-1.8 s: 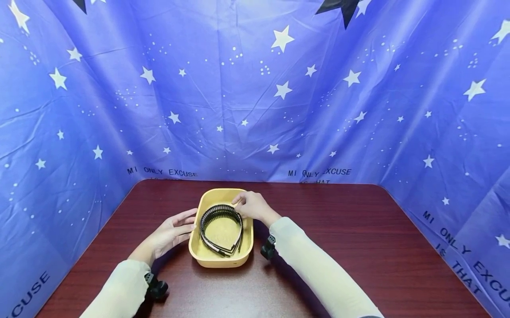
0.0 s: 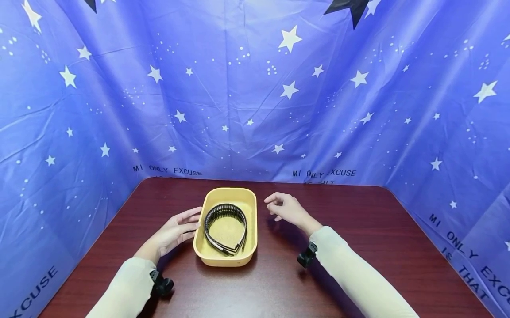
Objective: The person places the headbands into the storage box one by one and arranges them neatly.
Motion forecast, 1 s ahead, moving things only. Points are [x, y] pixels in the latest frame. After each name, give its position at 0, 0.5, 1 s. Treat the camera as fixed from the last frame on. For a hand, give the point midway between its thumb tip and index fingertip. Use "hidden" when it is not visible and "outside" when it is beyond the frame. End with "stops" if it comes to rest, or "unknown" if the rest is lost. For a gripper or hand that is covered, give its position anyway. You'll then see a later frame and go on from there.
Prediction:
right hand: [270, 206] [285, 210] [297, 212]

